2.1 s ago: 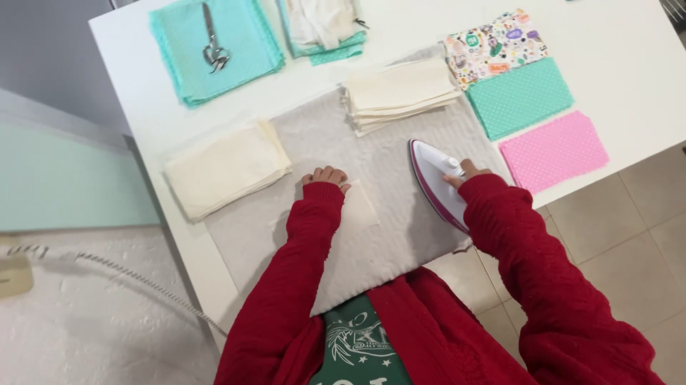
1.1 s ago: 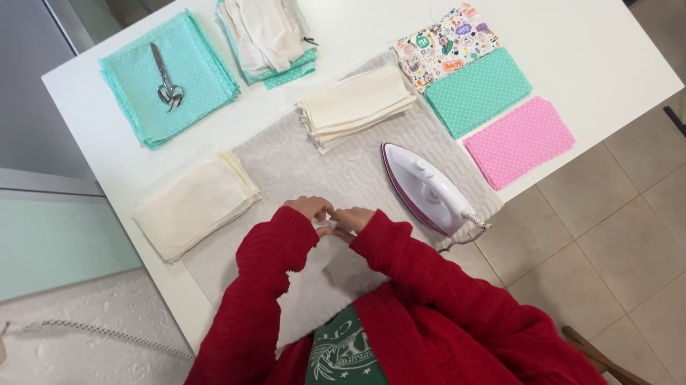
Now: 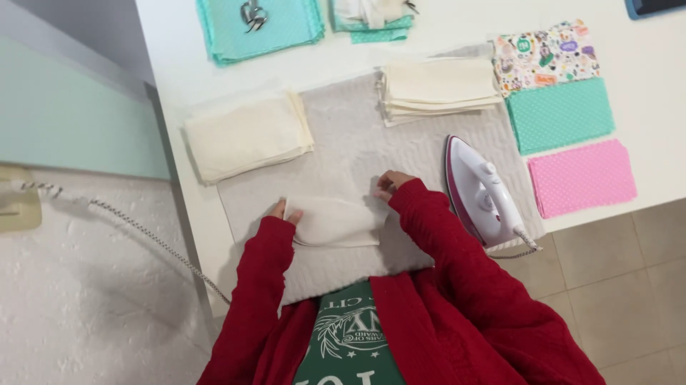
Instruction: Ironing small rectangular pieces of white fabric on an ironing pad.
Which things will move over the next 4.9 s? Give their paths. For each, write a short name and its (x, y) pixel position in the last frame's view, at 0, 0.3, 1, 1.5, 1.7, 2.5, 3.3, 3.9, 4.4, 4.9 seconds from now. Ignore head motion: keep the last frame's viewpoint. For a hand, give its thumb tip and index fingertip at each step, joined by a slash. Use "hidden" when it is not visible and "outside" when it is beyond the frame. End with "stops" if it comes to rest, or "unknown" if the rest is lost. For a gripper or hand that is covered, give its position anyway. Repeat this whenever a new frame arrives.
white and magenta iron: (483, 192) (483, 192) (483, 192) (483, 192) (483, 192) (483, 192) (483, 192) (462, 197) (407, 203) (412, 193)
white fabric rectangle: (333, 220) (339, 224) (351, 205) (347, 209) (344, 208) (348, 203) (343, 206) stops
left hand: (296, 210)/(292, 206) (319, 220)/(322, 216) (303, 206)/(307, 200) (300, 198)/(299, 195) (299, 199)/(298, 196) (348, 197)/(345, 172) (386, 206)/(378, 177) (383, 201)/(379, 174) (372, 199)/(377, 173) (363, 200)/(364, 174)
right hand: (377, 194)/(380, 185) (340, 231)/(330, 194) (383, 177)/(382, 168) (388, 177)/(385, 170) (387, 172)/(386, 168) (384, 170)/(381, 171) (418, 164)/(414, 162) (463, 198)/(479, 196) (404, 207)/(424, 202) (413, 196)/(431, 190)

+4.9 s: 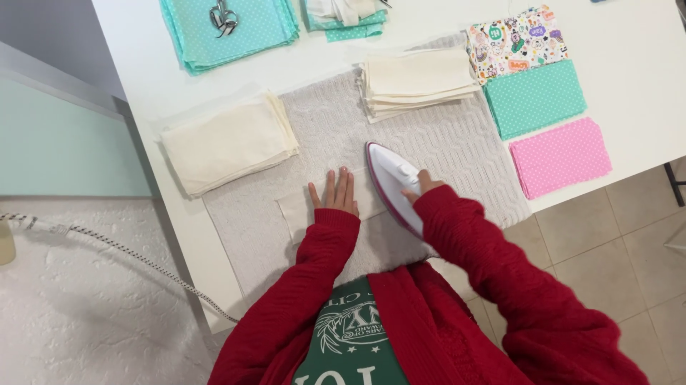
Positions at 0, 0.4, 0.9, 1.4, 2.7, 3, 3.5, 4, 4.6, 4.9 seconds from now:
white and magenta iron: (400, 189) (408, 166) (399, 163) (393, 162) (372, 169) (361, 172) (358, 172) (343, 178) (331, 181) (334, 179)
white fabric rectangle: (327, 206) (328, 206) (336, 200) (339, 201) (341, 206) stops
left hand: (352, 200)/(350, 175) (354, 201)/(350, 176) (332, 182)/(329, 174) (333, 182)/(334, 183) (312, 189)/(311, 193) (304, 192)/(306, 188) (289, 199)/(294, 198) (285, 197)/(290, 199) (284, 205)/(282, 201) (284, 201)/(283, 200)
right hand: (401, 192)/(417, 185) (404, 176)/(421, 155) (402, 174)/(414, 155) (399, 173)/(408, 153) (379, 180)/(384, 160) (368, 184)/(376, 163) (362, 181)/(370, 162) (348, 188)/(358, 168) (335, 191)/(346, 173) (341, 189)/(352, 171)

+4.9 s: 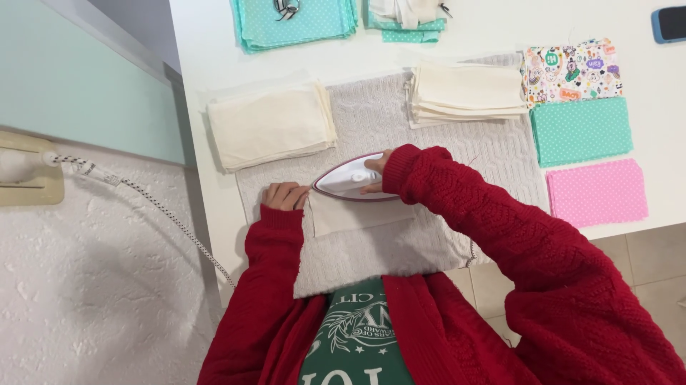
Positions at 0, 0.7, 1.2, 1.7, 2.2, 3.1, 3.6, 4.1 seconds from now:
white and magenta iron: (360, 178) (356, 179) (346, 180) (343, 182) stops
left hand: (308, 190)/(308, 189) (289, 188)/(293, 187) (274, 185)/(276, 188) (269, 188)/(271, 190) stops
right hand: (365, 188)/(379, 173) (358, 192)/(371, 173) (347, 194)/(353, 174) (344, 193)/(353, 174) (343, 193)/(354, 175) stops

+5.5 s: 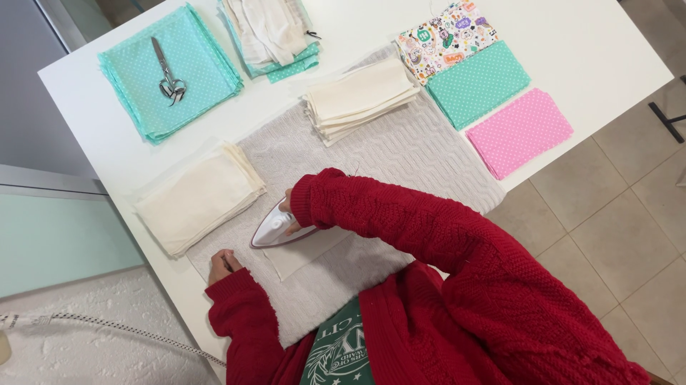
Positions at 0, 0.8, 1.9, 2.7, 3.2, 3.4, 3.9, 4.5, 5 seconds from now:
white and magenta iron: (285, 221) (286, 222) (281, 223) (280, 224) (278, 224) (279, 224) (278, 224) (319, 199) (363, 182)
left hand: (223, 252)/(229, 253) (229, 254)/(231, 256) (226, 256)/(230, 243) (222, 256)/(229, 244) (221, 257)/(228, 245) (222, 257)/(228, 245) (222, 257)/(228, 245) (224, 256)/(230, 246) (260, 247)/(257, 241)
right hand: (288, 232)/(296, 210) (288, 231)/(293, 208) (280, 234)/(283, 212) (279, 236)/(285, 211) (279, 234)/(285, 211) (279, 234)/(284, 211) (281, 232)/(286, 210) (312, 213)/(322, 192) (348, 186)/(363, 168)

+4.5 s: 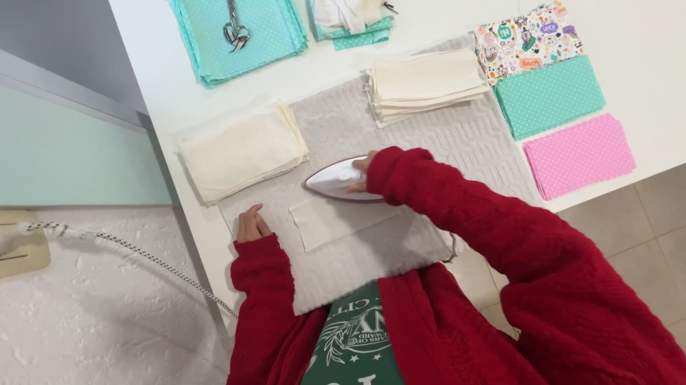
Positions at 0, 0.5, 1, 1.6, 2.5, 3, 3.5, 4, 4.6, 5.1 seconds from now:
white and magenta iron: (353, 180) (399, 172) (441, 163) (447, 171) (447, 171) (442, 161) (436, 162) (431, 162) (414, 165) (447, 174)
white fabric rectangle: (344, 214) (344, 214) (339, 214) (350, 166) (420, 74) stops
white fabric rectangle: (242, 152) (242, 152) (242, 152) (242, 152) (242, 152) (242, 152) (231, 150) (229, 150) (214, 162) (238, 158)
left hand: (253, 215)/(261, 207) (289, 214)/(287, 208) (295, 209)/(287, 211) (309, 175)/(302, 175) (270, 123)/(268, 125) (281, 140)/(271, 134) (276, 144)/(269, 137) (286, 147)/(273, 140) (253, 140)/(248, 146) (256, 176)/(245, 177)
right hand: (349, 191)/(361, 172) (389, 171)/(407, 157) (432, 161)/(455, 147) (379, 160)/(378, 150) (479, 73)/(485, 53) (447, 154)/(451, 134) (445, 159)/(447, 138) (438, 160)/(442, 140) (419, 167)/(434, 153) (452, 174)/(468, 170)

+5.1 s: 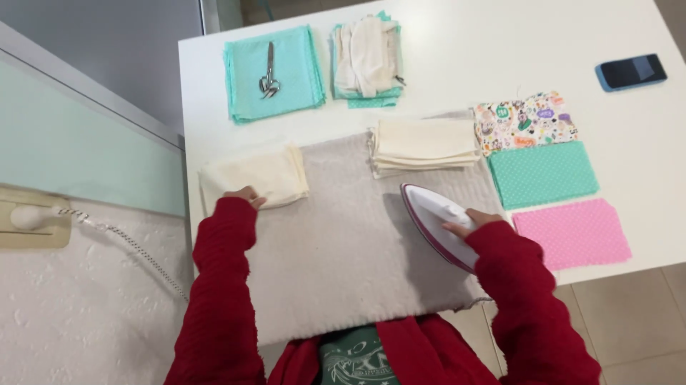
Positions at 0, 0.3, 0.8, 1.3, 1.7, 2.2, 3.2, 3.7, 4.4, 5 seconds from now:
white and magenta iron: (446, 226) (470, 258) (490, 273) (399, 242) (393, 226) (395, 225) (391, 224) (390, 223) (381, 221) (378, 220)
white fabric rectangle: (253, 184) (328, 211) (345, 232) (337, 246) (335, 242) stops
left hand: (265, 201)/(256, 201) (358, 201)/(355, 197) (304, 254)/(302, 242) (306, 254)/(297, 244) (306, 253)/(297, 233) (308, 254)/(305, 234) (317, 264)/(296, 232) (307, 264)/(288, 231) (349, 247)/(342, 221) (275, 251)/(253, 230)
right hand: (444, 224)/(462, 223) (474, 258)/(489, 260) (488, 271)/(504, 280) (388, 241)/(408, 237) (380, 217)/(402, 218) (381, 216)/(404, 217) (377, 214)/(400, 217) (378, 214)/(399, 217) (371, 215)/(391, 218) (372, 218)/(393, 216)

